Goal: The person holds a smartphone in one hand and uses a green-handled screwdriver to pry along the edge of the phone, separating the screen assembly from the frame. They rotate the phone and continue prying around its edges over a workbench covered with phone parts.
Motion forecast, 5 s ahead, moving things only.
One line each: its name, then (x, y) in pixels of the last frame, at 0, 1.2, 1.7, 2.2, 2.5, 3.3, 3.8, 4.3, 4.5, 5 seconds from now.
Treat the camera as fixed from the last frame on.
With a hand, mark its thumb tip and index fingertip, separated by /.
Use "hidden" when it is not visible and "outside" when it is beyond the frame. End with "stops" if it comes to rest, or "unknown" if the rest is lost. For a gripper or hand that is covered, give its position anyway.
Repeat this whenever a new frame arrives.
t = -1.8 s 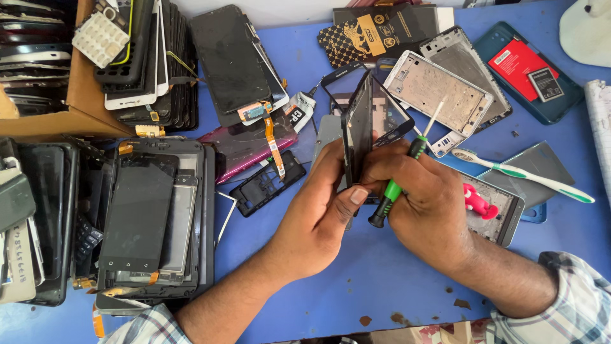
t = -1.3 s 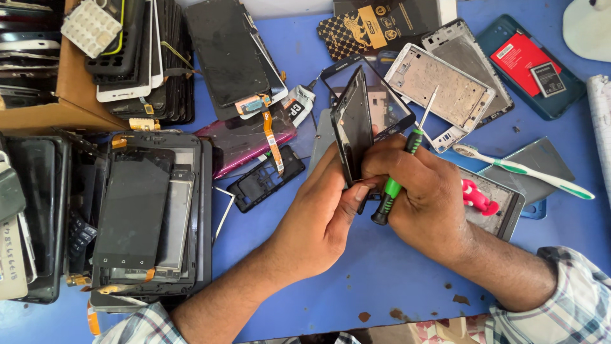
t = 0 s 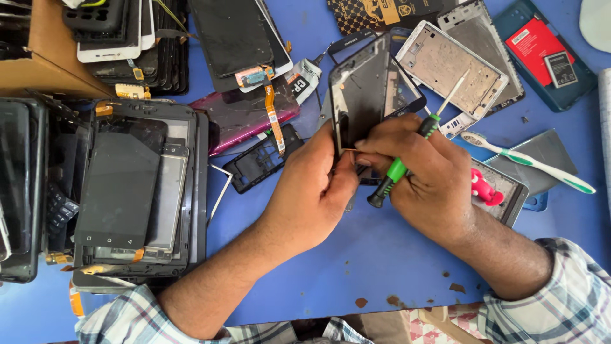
black smartphone frame: (360, 98) (373, 103) (367, 109) (372, 108) (387, 104) (398, 100) (329, 135) (332, 141) (337, 140) (345, 144)
green-handled screwdriver: (412, 148) (435, 138) (422, 139) (426, 142) (434, 149) (450, 147) (408, 168) (395, 167) (396, 164) (405, 166)
left hand: (349, 164)/(352, 151) (384, 181)/(377, 120) (373, 192)/(376, 135) (368, 194)/(373, 166) (362, 189)/(371, 157) (365, 174)/(385, 137) (336, 150)/(335, 90) (323, 138)/(343, 98) (332, 141)/(349, 99) (356, 160)/(369, 111)
right hand: (362, 154)/(370, 142) (384, 151)/(394, 147) (367, 159)/(390, 150) (366, 167)/(392, 151) (384, 151)/(400, 147) (410, 153)/(398, 141) (377, 170)/(364, 166) (350, 185)/(354, 178) (371, 172)/(357, 178) (373, 171)/(368, 170)

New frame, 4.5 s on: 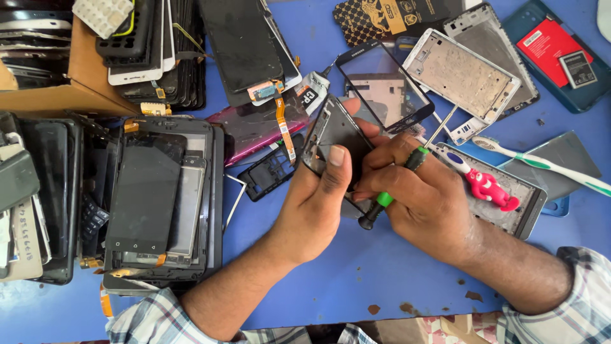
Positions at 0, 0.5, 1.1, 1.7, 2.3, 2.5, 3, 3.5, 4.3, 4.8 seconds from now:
black smartphone frame: (346, 148) (354, 152) (356, 155) (341, 149) (349, 160) (351, 164) (346, 164) (336, 160) (335, 160) (326, 161)
green-handled screwdriver: (406, 170) (416, 172) (420, 163) (408, 163) (418, 175) (422, 174) (422, 174) (408, 177) (410, 180) (434, 194)
left hand: (340, 150)/(357, 107) (363, 168)/(377, 119) (371, 169)/(375, 120) (341, 154)/(353, 113) (355, 167)/(370, 142) (363, 171)/(377, 143) (349, 173)/(359, 130) (320, 156)/(347, 128) (311, 146)/(350, 123) (264, 137)/(341, 115)
right hand: (381, 179)/(367, 185) (383, 177)/(377, 177) (381, 172)/(389, 171) (370, 178)/(366, 171) (367, 186)/(377, 182) (371, 185)/(381, 178) (368, 183)/(380, 180) (367, 205)/(362, 187) (371, 212)/(374, 205) (388, 221)/(387, 218)

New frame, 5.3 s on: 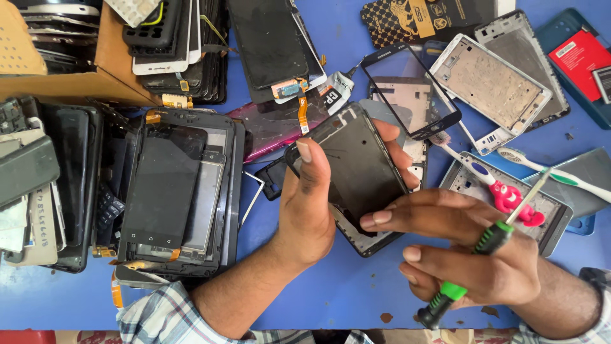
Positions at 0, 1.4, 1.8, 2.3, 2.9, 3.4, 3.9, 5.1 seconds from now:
black smartphone frame: (357, 180) (360, 146) (370, 148) (367, 150) (361, 151) (355, 147) (354, 144) (347, 140)
green-handled screwdriver: (480, 253) (470, 164) (471, 159) (474, 162) (467, 166) (464, 169) (459, 165) (453, 174)
left hand: (295, 144)/(383, 139) (271, 149)/(260, 80) (409, 211)/(409, 163) (395, 190)/(389, 182) (401, 174)/(380, 179) (397, 168)/(379, 176) (394, 162)/(373, 176) (401, 171)/(382, 174)
right hand: (403, 259)/(424, 248) (427, 155)/(424, 141) (431, 141)/(429, 134) (440, 146)/(429, 140) (432, 151)/(413, 137) (434, 159)/(414, 140) (428, 159)/(408, 138) (420, 166)/(406, 147)

